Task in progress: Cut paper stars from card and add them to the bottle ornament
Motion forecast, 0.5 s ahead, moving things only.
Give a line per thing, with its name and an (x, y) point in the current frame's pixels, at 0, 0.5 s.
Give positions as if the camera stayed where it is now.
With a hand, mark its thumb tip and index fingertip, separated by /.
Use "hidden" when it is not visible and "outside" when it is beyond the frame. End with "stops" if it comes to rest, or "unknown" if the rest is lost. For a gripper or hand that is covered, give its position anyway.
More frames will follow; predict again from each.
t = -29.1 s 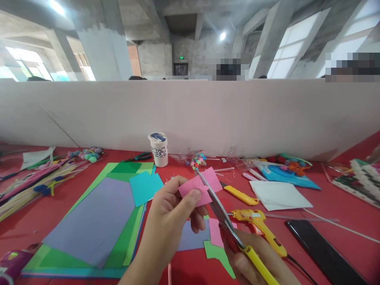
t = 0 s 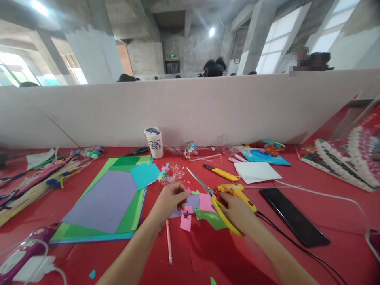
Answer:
yellow-handled scissors: (214, 198) (221, 201)
pink paper star: (188, 192) (193, 208)
left hand: (192, 192)/(186, 195) (195, 206)/(192, 211)

